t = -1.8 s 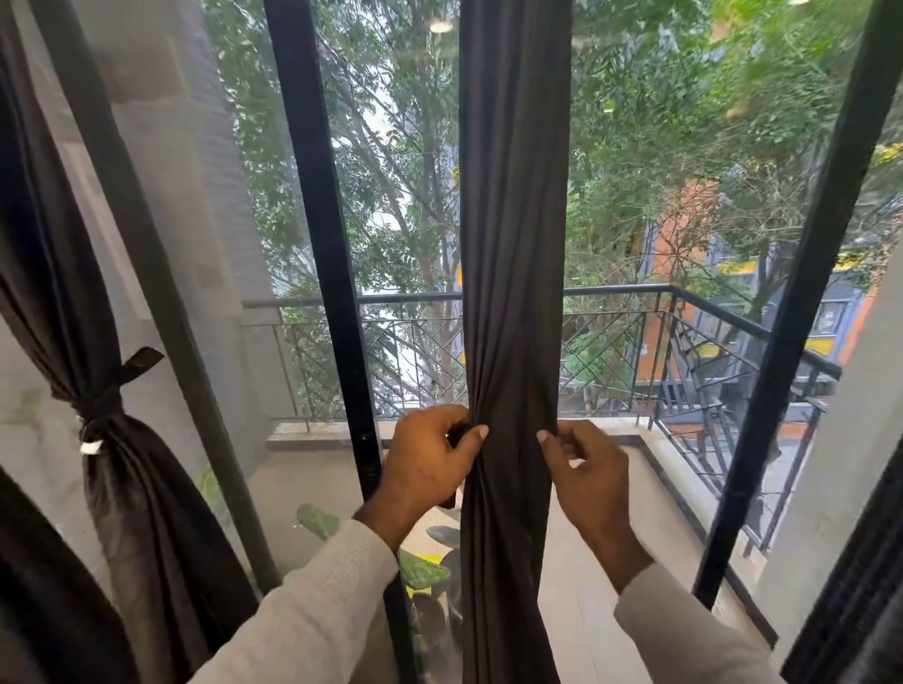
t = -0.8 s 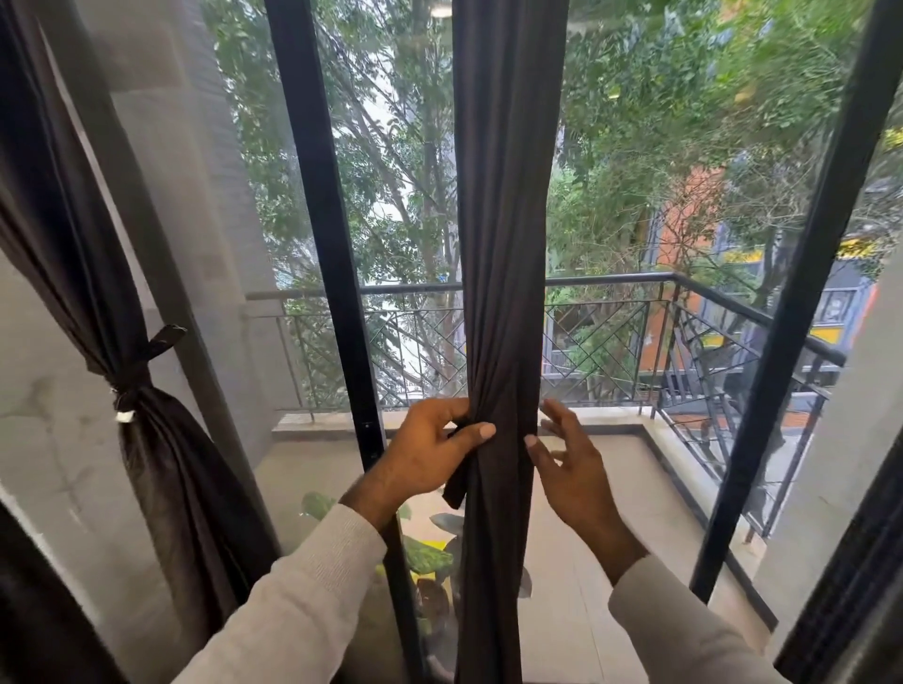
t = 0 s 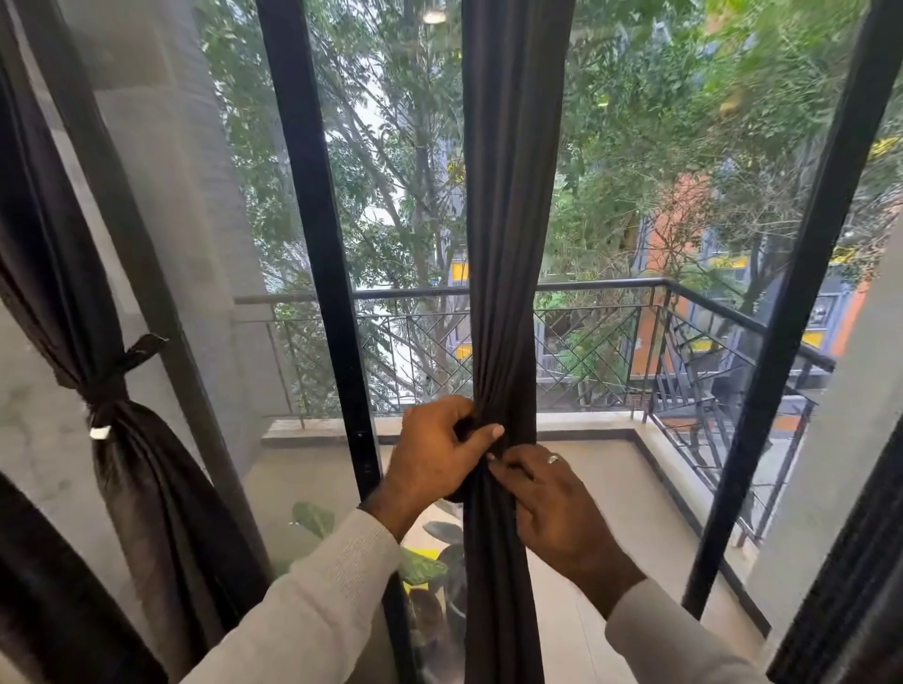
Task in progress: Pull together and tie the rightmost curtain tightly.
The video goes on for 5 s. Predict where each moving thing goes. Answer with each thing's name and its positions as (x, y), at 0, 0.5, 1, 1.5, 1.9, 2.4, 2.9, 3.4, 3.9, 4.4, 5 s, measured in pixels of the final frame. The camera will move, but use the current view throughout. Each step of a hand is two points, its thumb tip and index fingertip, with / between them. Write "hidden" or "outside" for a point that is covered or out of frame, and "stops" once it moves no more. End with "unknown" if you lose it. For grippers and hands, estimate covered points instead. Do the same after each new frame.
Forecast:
brown fabric tie strap: (451, 481) (450, 471) hidden hidden hidden (460, 464) (476, 488) (452, 487) (528, 458) (484, 462) (498, 442)
left hand: (499, 423)/(472, 435) (487, 423)/(483, 416) (482, 417)/(477, 416) (492, 433)/(487, 424) (492, 425)/(480, 427) (471, 458)/(451, 452) (479, 442)/(483, 429) (489, 436)/(500, 417) (483, 436)/(469, 418) (464, 455)/(483, 436) (488, 431)/(498, 415)
right hand: (510, 483)/(494, 454) (523, 446)/(528, 422) (512, 464)/(500, 452) (504, 455)/(512, 432) (504, 458)/(501, 445) (511, 451)/(508, 446) (509, 459)/(514, 459) (540, 450)/(544, 412) (514, 462)/(509, 441) (521, 460)/(503, 447) (509, 429)/(505, 415)

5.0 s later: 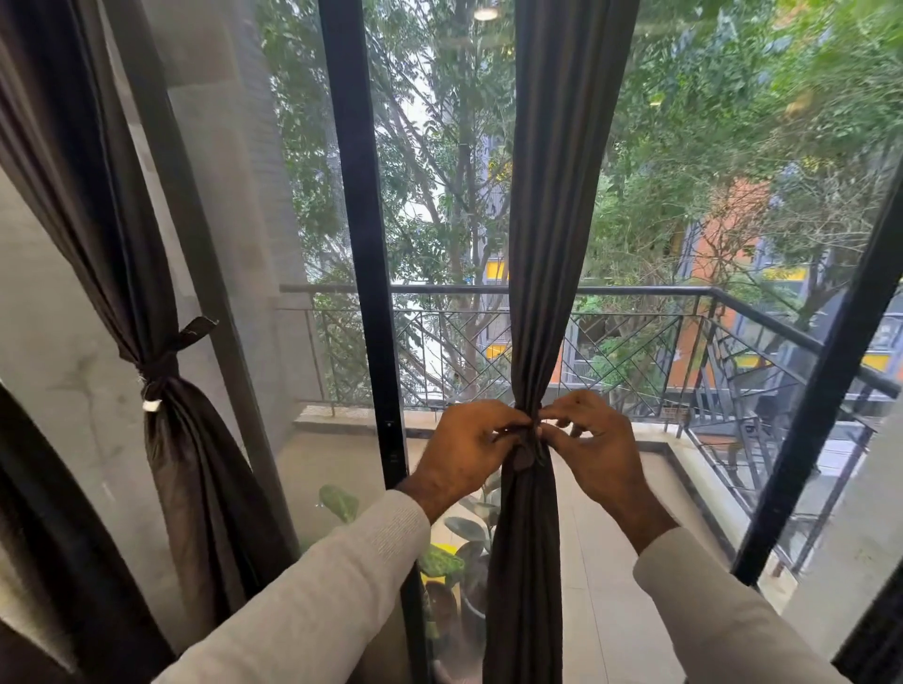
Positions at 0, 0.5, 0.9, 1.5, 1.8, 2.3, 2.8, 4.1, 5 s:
dark brown curtain: (536, 346) (545, 342) (525, 317) (538, 334) (552, 339) (543, 342) (553, 347) (543, 379) outside
brown fabric tie strap: (526, 443) (567, 432) (570, 404) (563, 426) (557, 417) (558, 425) (540, 430) (512, 443) (537, 429)
left hand: (517, 431)/(528, 415) (545, 406)/(554, 403) (539, 358)/(533, 365) (576, 394)/(556, 408) (545, 430)/(548, 397) (540, 427)/(550, 402) (531, 446)/(528, 436) (450, 470)/(458, 467) (752, 509)/(727, 503)
right hand: (538, 430)/(535, 416) (540, 453)/(537, 437) (565, 429)/(578, 422) (566, 430)/(571, 393) (588, 398)/(577, 419) (566, 435)/(573, 444) (558, 408)/(556, 427) (559, 390)/(590, 381) (853, 480)/(863, 492)

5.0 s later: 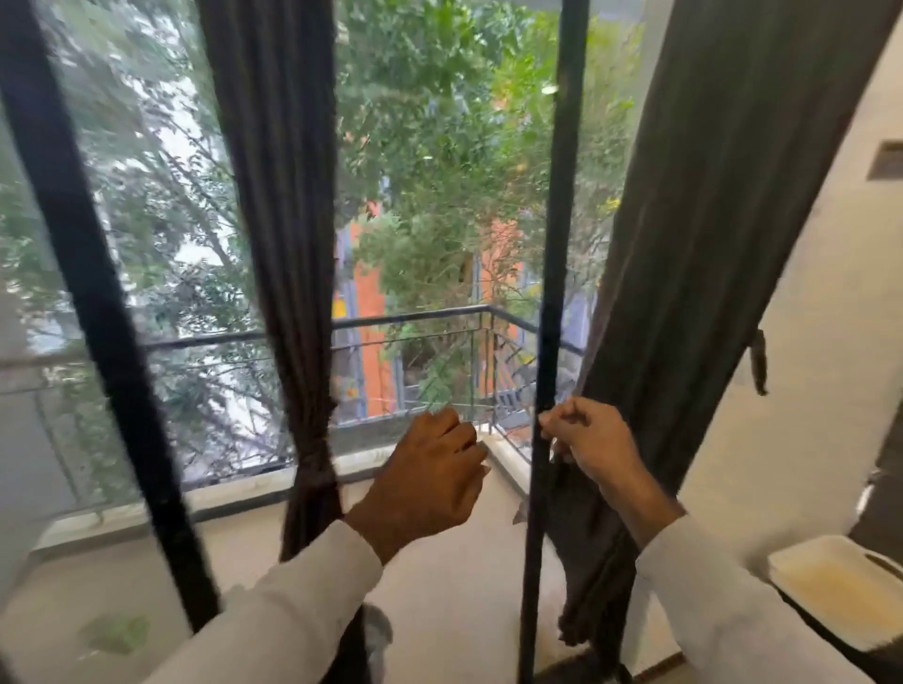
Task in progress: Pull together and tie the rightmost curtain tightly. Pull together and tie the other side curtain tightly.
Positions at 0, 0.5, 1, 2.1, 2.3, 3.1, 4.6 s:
dark brown curtain: (698, 282) (698, 282) (698, 282) (519, 2) (530, 12) (553, 7) outside
left hand: (486, 464)/(472, 467) (674, 252)/(656, 252) outside/(752, 12) outside outside outside outside
right hand: (545, 424)/(549, 431) (748, 240)/(758, 250) (815, 18)/(827, 16) outside outside outside outside

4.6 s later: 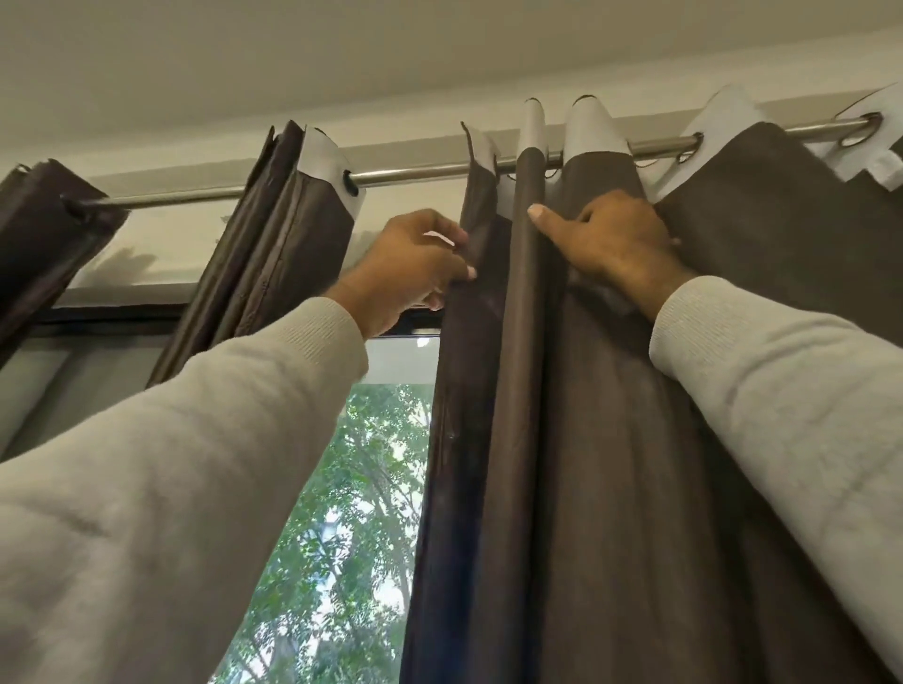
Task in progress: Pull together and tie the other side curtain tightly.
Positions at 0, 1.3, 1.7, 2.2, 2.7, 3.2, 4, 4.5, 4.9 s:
dark brown curtain: (593, 409) (593, 396) (621, 394) (538, 387) (538, 392) (517, 381) (506, 411) (500, 480) (486, 598)
left hand: (465, 267)/(464, 246) (490, 261)/(504, 236) (480, 246)/(478, 225) (480, 257)/(496, 227) (472, 248)/(479, 209) (424, 153)/(433, 185) (477, 261)/(486, 292) (463, 423)/(455, 415) (422, 614)/(406, 597)
right hand: (526, 202)/(572, 246) (526, 255)/(510, 249) (686, 216)/(739, 194) (525, 256)/(511, 235) (570, 229)/(558, 207) (590, 130)/(566, 166) (540, 234)/(533, 237) (520, 419)/(512, 403) (527, 641)/(508, 611)

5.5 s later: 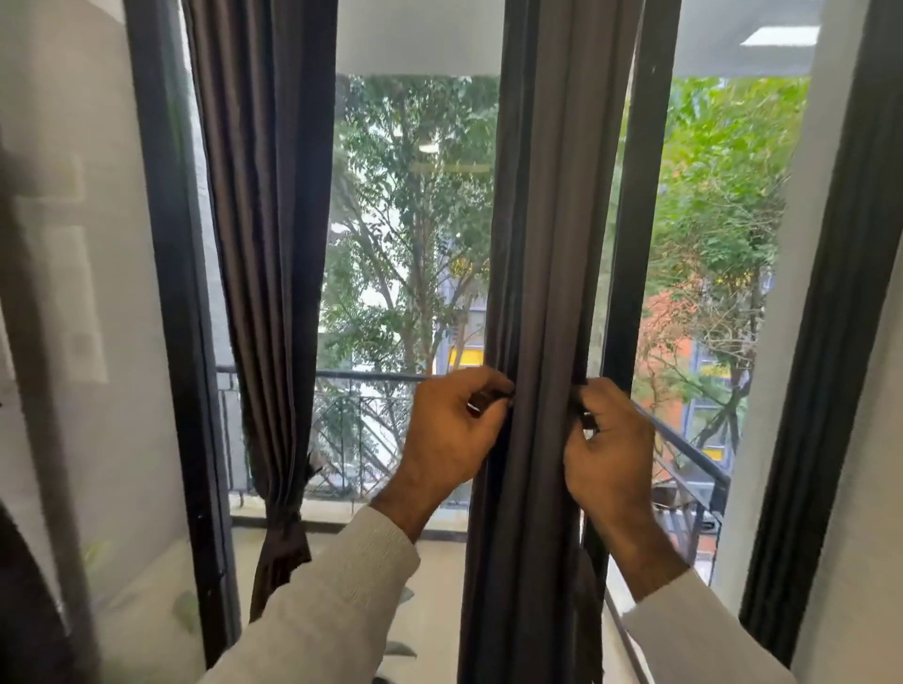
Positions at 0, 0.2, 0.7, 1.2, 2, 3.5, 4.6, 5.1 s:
dark brown curtain: (540, 346) (557, 361) (560, 395) (551, 412) (538, 420) (550, 433) (550, 442) (552, 439)
brown fabric tie strap: hidden (631, 633) hidden hidden hidden hidden outside (489, 671)
left hand: (500, 399)/(511, 392) (506, 452)/(519, 435) (530, 504)/(528, 494) (506, 524)/(503, 530) (493, 529)/(503, 520) (540, 531)/(527, 519) (536, 548)/(525, 551) (522, 530)/(514, 520)
right hand: (569, 408)/(554, 396) (584, 451)/(570, 441) (569, 515)/(581, 510) (569, 549)/(577, 543) (560, 551)/(576, 521) (549, 557)/(533, 545) (553, 613)/(534, 569) (596, 574)/(593, 568)

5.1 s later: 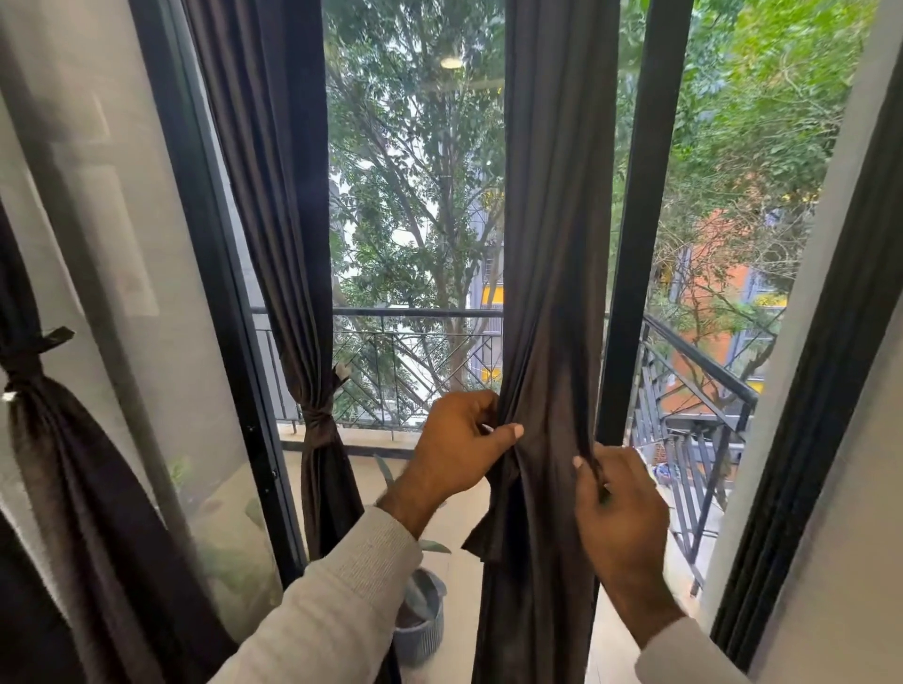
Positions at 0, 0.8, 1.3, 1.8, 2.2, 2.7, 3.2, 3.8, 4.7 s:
dark brown curtain: (552, 346) (544, 352) (542, 351) (535, 348) (537, 354) (523, 359) (510, 369) (525, 365) (571, 360)
brown fabric tie strap: (487, 533) (471, 528) (509, 542) (482, 519) (515, 525) (476, 492) (504, 473) (540, 446) (549, 438)
left hand: (519, 424)/(515, 418) (518, 434)/(523, 411) (546, 428)/(537, 412) (517, 420)/(516, 408) (539, 408)/(532, 406) (519, 430)/(521, 415) (510, 415)/(492, 403) (526, 434)/(529, 418) (538, 421)/(546, 430)
right hand: (589, 463)/(587, 459) (574, 458)/(581, 437) (551, 492)/(538, 461) (572, 451)/(572, 440) (550, 473)/(538, 441) (543, 460)/(540, 456) (509, 477)/(519, 464) (567, 430)/(566, 423) (551, 448)/(559, 435)

